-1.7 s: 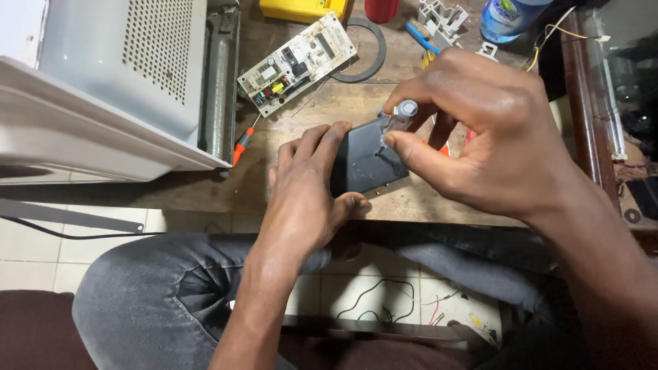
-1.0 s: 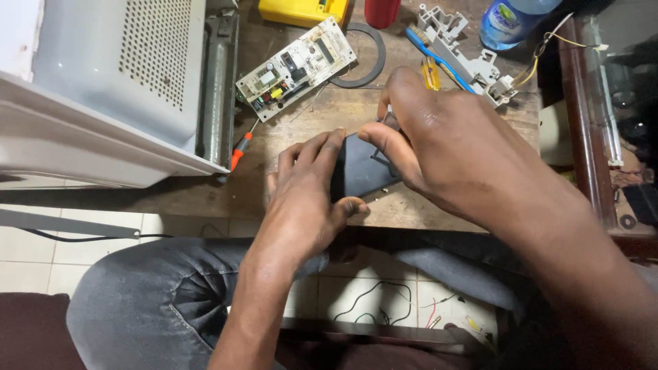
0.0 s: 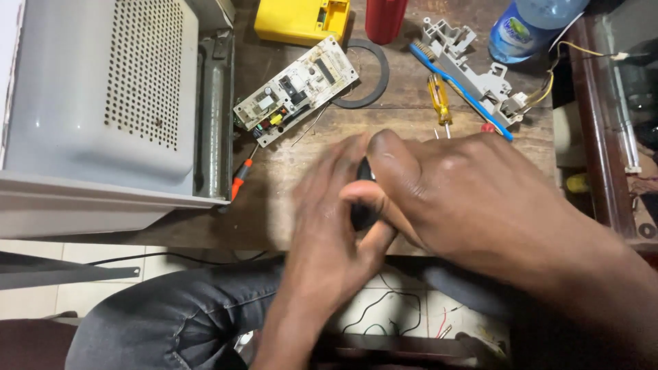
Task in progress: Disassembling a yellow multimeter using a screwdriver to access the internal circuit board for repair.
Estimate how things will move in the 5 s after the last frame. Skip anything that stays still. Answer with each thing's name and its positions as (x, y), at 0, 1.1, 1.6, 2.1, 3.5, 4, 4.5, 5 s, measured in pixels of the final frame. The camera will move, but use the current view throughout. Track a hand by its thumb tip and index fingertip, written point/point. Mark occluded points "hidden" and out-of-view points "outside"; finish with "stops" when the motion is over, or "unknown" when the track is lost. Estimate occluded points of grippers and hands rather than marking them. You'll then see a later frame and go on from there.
black plastic back cover: (363, 200) (347, 194) (362, 200) (373, 207) (374, 201) (372, 197) (371, 195) (378, 203)
left hand: (386, 219)/(367, 142) (374, 183)/(384, 189) (391, 183)/(385, 163) (382, 191)/(397, 168) (382, 178)/(378, 159) (387, 183)/(371, 154) (390, 184)/(382, 139) (384, 175)/(383, 143)
right hand: (355, 200)/(402, 172) (361, 175)/(428, 165) (414, 194)/(412, 179) (378, 181)/(425, 169) (367, 177)/(384, 147) (360, 171)/(374, 153) (395, 167)/(361, 160) (395, 168)/(357, 143)

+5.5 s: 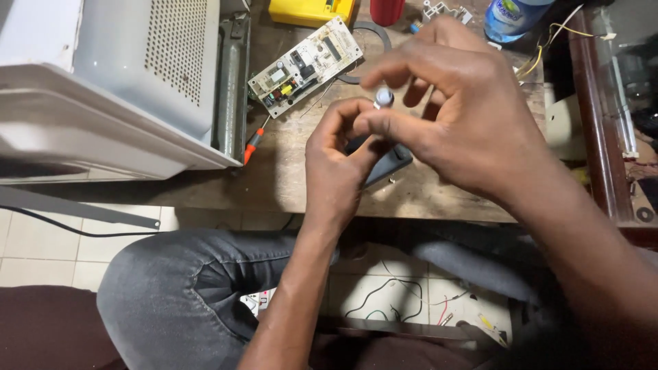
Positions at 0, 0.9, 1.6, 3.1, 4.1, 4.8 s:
clear-handled tester screwdriver: (381, 107) (441, 86) (430, 141) (426, 146) (437, 150) (427, 144)
black plastic back cover: (375, 159) (373, 149) (351, 111) (310, 126) (313, 133) (299, 140)
black multimeter body with circuit board: hidden hidden (377, 159) (367, 158) (380, 171) (375, 172)
left hand: (388, 133)/(376, 114) (397, 186)/(359, 100) (371, 144)/(343, 90) (331, 143)/(295, 113) (314, 143)/(280, 103) (355, 211)/(336, 140)
right hand: (361, 124)/(364, 86) (411, 83)/(417, 53) (405, 180)/(402, 121) (413, 159)/(412, 141) (435, 172)/(435, 156) (411, 161)/(408, 153)

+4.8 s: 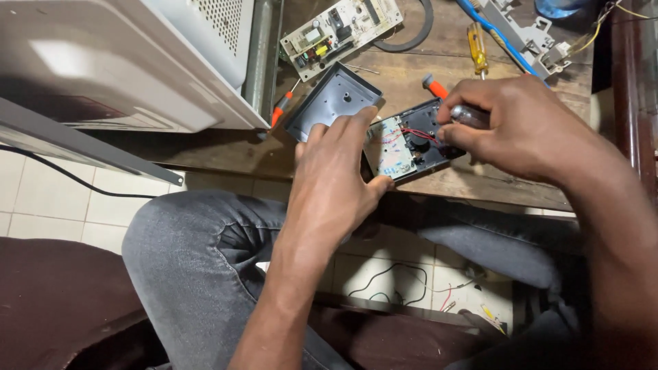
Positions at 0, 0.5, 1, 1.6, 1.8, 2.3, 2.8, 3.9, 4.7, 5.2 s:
clear-handled tester screwdriver: (468, 117) (457, 135) (456, 140) (459, 124) (457, 124) (454, 121) (452, 113) (438, 157) (450, 131) (436, 147)
left hand: (385, 182)/(373, 106) (385, 187)/(387, 139) (378, 184)/(395, 155) (376, 182)/(396, 160) (371, 185)/(390, 158) (378, 182)/(403, 130) (371, 186)/(405, 137) (372, 185)/(396, 146) (377, 186)/(390, 163) (379, 184)/(385, 162)
right hand: (448, 135)/(445, 126) (440, 156)/(439, 144) (434, 161)/(435, 162) (444, 137)/(453, 134) (441, 138)/(442, 127) (442, 129)/(440, 131) (430, 124)/(430, 104) (436, 168)/(450, 169) (421, 151)/(426, 144) (434, 159)/(424, 159)

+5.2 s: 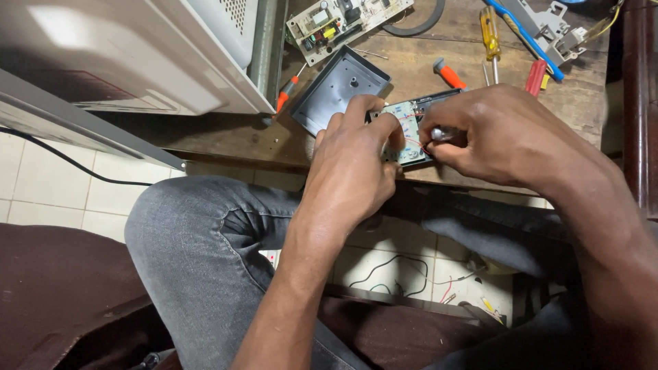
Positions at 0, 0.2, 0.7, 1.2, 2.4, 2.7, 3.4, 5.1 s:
clear-handled tester screwdriver: (445, 135) (445, 134) (482, 104) (490, 92) (489, 96) (491, 94) (517, 100) (514, 78)
black multimeter body with circuit board: (418, 129) (419, 130) (422, 131) (423, 130) (431, 129) (431, 126) (424, 74) (423, 83)
left hand: (387, 172)/(393, 150) (386, 173)/(393, 149) (381, 172)/(395, 136) (381, 168)/(392, 130) (389, 161)/(387, 92) (393, 158)/(391, 78) (394, 111)/(353, 64) (410, 131)/(379, 99)
right hand: (443, 147)/(433, 146) (442, 148)/(430, 142) (449, 120)/(456, 99) (454, 109)/(456, 76) (465, 103)/(471, 96) (466, 102)/(472, 97) (474, 76)/(476, 75) (484, 70)/(484, 72)

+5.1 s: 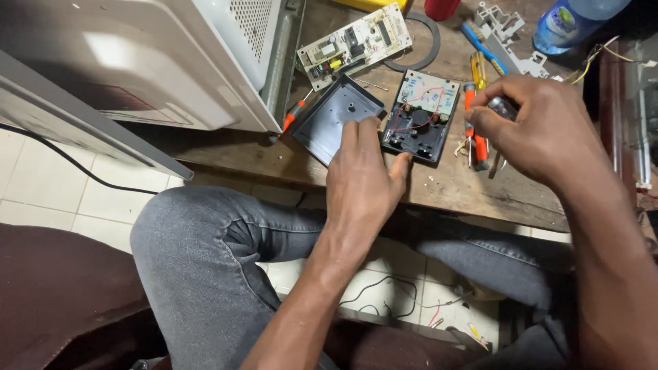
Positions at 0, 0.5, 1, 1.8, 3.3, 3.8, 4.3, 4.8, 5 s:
clear-handled tester screwdriver: (501, 118) hidden hidden (471, 148) (488, 135) (482, 132) (486, 130) (484, 138) (488, 143)
black multimeter body with circuit board: (421, 117) (438, 87) stops
yellow multimeter: (372, 3) hidden hidden (426, 178) (432, 162) stops
left hand: (407, 158)/(380, 128) (406, 140)/(388, 137) (409, 140)/(386, 142) (408, 170)/(418, 156) (441, 213)/(412, 136) (439, 215)/(415, 136) (440, 216)/(418, 138) (438, 216)/(420, 139) (435, 216)/(424, 138)

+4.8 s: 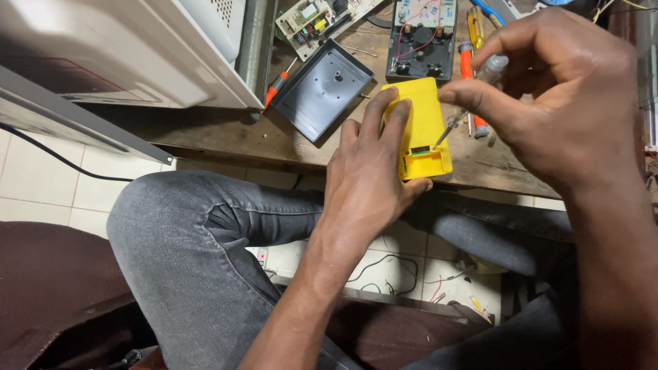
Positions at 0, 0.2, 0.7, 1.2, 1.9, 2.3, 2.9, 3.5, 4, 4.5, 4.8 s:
clear-handled tester screwdriver: (473, 98) (477, 103) (471, 116) (455, 134) (450, 137) (475, 114) (461, 125) (466, 131) (470, 120) (478, 130) (474, 132)
left hand: (428, 188)/(405, 105) (425, 189)/(409, 103) (423, 190)/(418, 108) (424, 190)/(419, 108) (440, 184)/(430, 111) (448, 143)/(451, 141) (466, 147)/(454, 145) (454, 145)/(458, 131) (451, 141)/(460, 125) (459, 151)/(471, 134) (452, 152)/(470, 135)
right hand: (434, 88)/(481, 67) (432, 105)/(480, 86) (446, 124)/(469, 112) (453, 118)/(483, 101) (452, 119)/(456, 80) (435, 116)/(474, 82) (451, 114)/(487, 113) (466, 141)/(456, 114) (434, 115)/(528, 134) (446, 130)/(522, 142) (446, 141)/(490, 127)

